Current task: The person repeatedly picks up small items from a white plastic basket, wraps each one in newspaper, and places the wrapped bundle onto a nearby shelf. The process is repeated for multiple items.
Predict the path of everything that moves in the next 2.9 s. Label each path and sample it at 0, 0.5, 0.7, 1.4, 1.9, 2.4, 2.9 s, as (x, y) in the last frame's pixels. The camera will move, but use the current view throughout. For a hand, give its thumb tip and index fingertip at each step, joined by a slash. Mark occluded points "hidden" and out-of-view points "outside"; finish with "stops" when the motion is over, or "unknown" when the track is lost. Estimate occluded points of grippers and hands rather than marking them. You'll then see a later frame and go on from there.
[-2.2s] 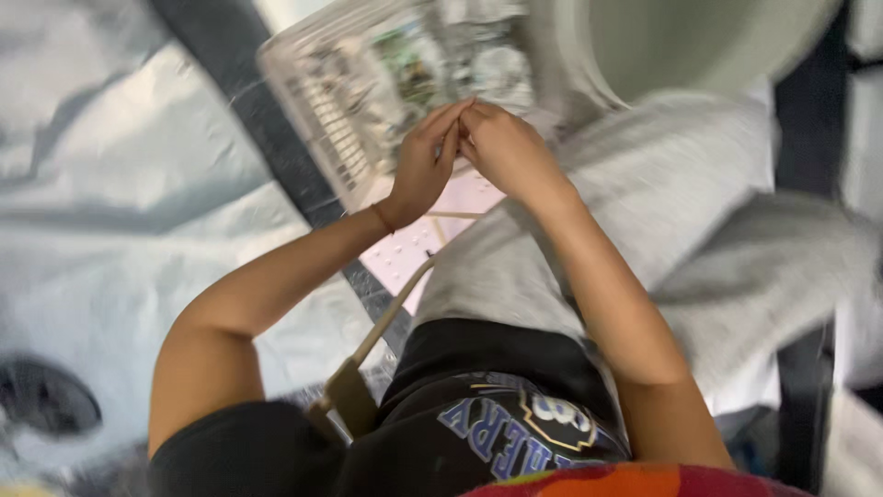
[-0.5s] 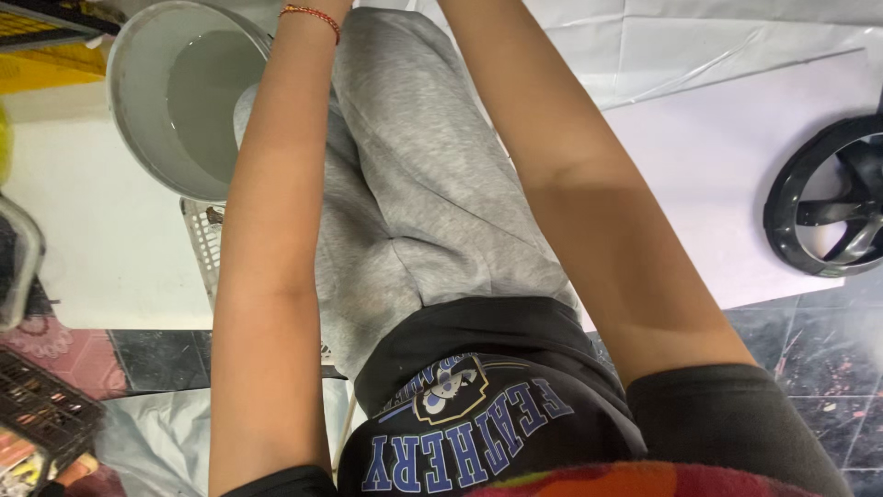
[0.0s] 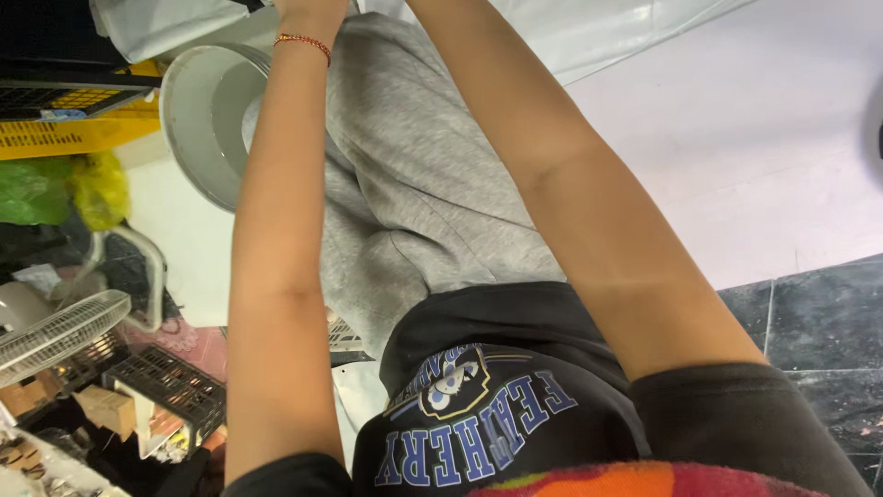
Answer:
crumpled grey newspaper bundle: hidden (329, 32) (352, 78) (197, 446) (254, 476) (338, 387) (340, 387)

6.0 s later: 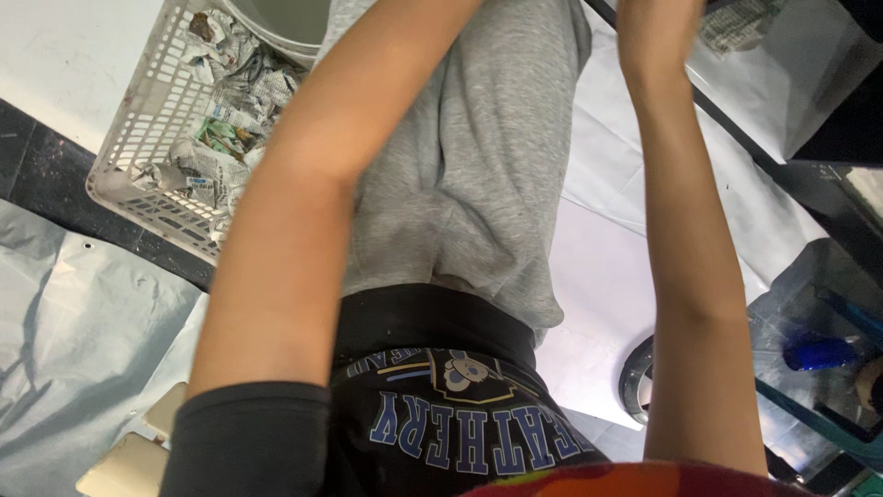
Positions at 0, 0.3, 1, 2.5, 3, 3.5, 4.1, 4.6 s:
wide pale newspaper bundle: hidden (501, 8) (50, 276) (157, 244) hidden hidden hidden hidden

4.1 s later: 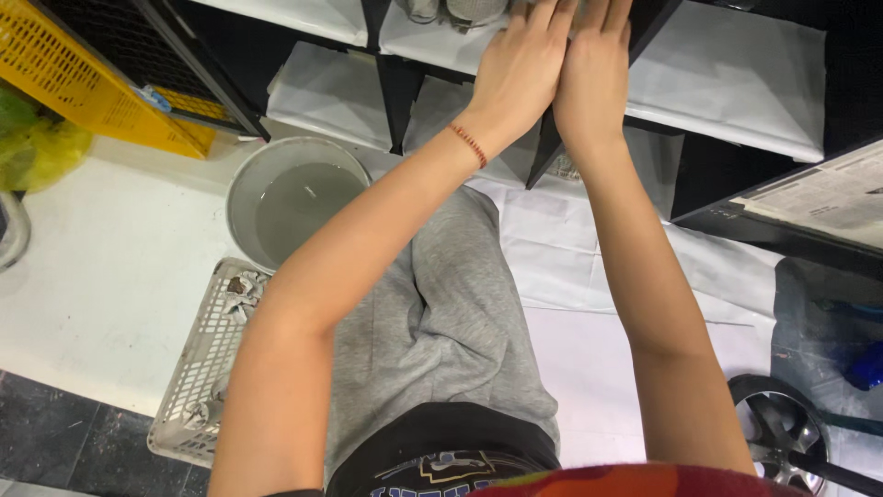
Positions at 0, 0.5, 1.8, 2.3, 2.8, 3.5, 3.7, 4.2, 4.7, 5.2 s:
blue-printed newspaper bundle: hidden hidden hidden (541, 18) (549, 72) (230, 308) (118, 365) (166, 407) (224, 414) hidden
left hand: (550, 52)/outside (561, 54)/(564, 27) (602, 24)/outside (538, 25)/(528, 6) (570, 68)/(552, 47) (332, 313)/(319, 231) (217, 367)/(205, 305) (207, 409)/(177, 387) (236, 417)/(220, 404) (246, 404)/(243, 403)
right hand: (567, 48)/outside (578, 56)/(580, 30) (621, 7)/(619, 2) (595, 21)/(589, 29) (592, 74)/(581, 69) (320, 305)/(304, 285) (205, 364)/(176, 355) (208, 400)/(200, 401) (265, 409)/(240, 415) (281, 400)/(252, 399)

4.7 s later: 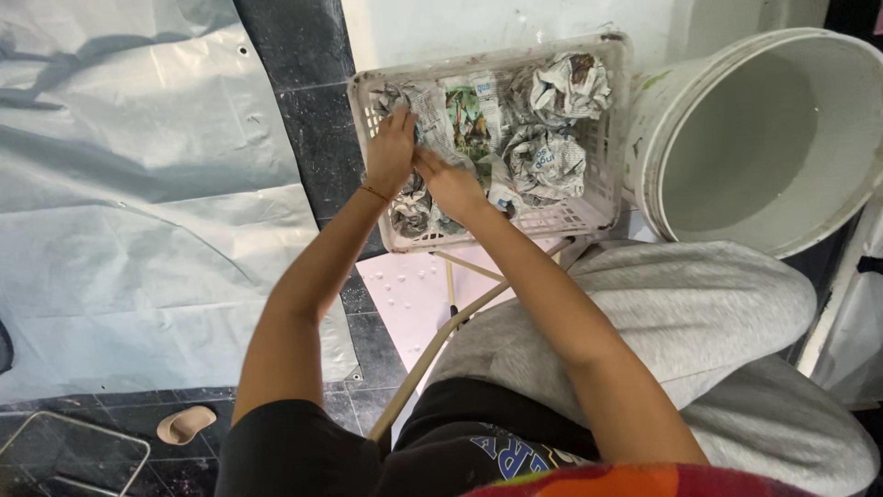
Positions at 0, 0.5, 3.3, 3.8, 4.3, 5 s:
blue-printed newspaper bundle: (415, 144) hidden hidden (392, 162) stops

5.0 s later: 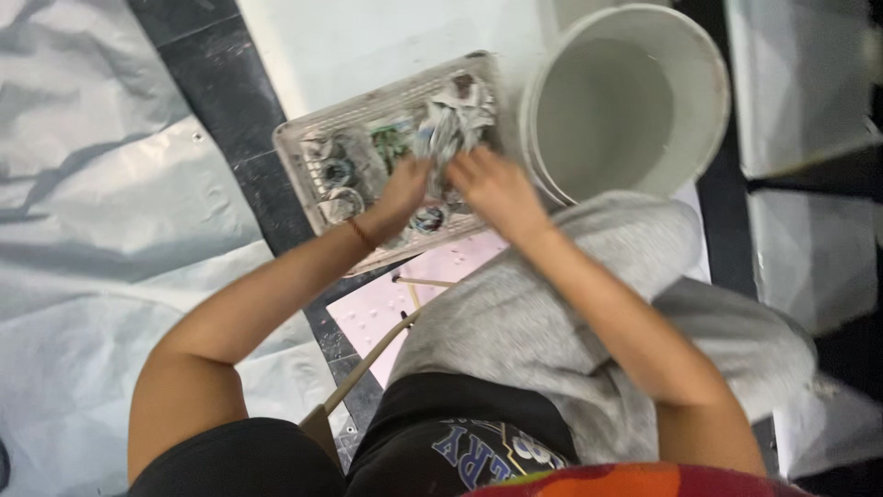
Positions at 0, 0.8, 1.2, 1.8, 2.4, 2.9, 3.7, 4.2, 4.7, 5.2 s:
tall rolled newspaper bundle: (444, 138) (378, 142) (359, 131) (348, 119) (348, 119) (346, 127) (356, 140) stops
left hand: (435, 160)/(445, 164) (396, 170)/(390, 168) (389, 145)/(382, 162) (385, 156)/(369, 147) (334, 139)/(333, 132) (349, 147)/(350, 141) (380, 160)/(385, 154) (370, 153)/(380, 145) (369, 148)/(376, 144) (363, 146)/(374, 132)
right hand: (472, 185)/(459, 167) (420, 172)/(404, 152) (408, 184)/(399, 167) (393, 171)/(388, 150) (401, 175)/(395, 158) (393, 170)/(387, 152) (380, 150)/(376, 125) (366, 148)/(352, 130) (371, 148)/(357, 130) (366, 153)/(352, 141)

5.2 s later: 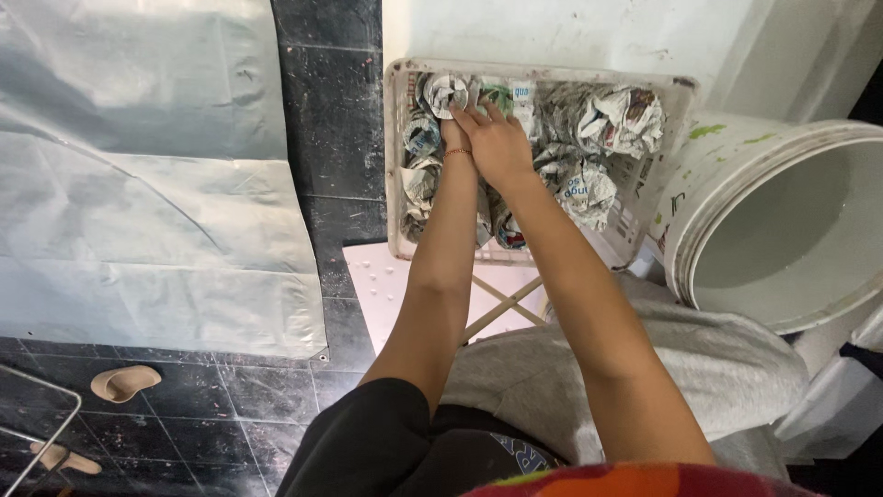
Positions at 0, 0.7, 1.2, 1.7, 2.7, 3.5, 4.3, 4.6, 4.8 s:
tall rolled newspaper bundle: (447, 95) (434, 110) stops
round-topped newspaper bundle: hidden hidden hidden hidden outside (515, 192) (498, 120) (494, 117) (489, 136)
left hand: (449, 92)/(467, 76) (460, 101)/(475, 80) (862, 290)/outside outside outside (472, 179)/(473, 186) (475, 119)/(477, 135) (479, 112)/(482, 126) (478, 114)/(474, 124)
right hand: (469, 136)/(454, 109) (502, 160)/(498, 116) (877, 362)/outside outside outside (516, 213)/(511, 195) (519, 200)/(518, 164) (520, 213)/(521, 178) (528, 206)/(532, 171)

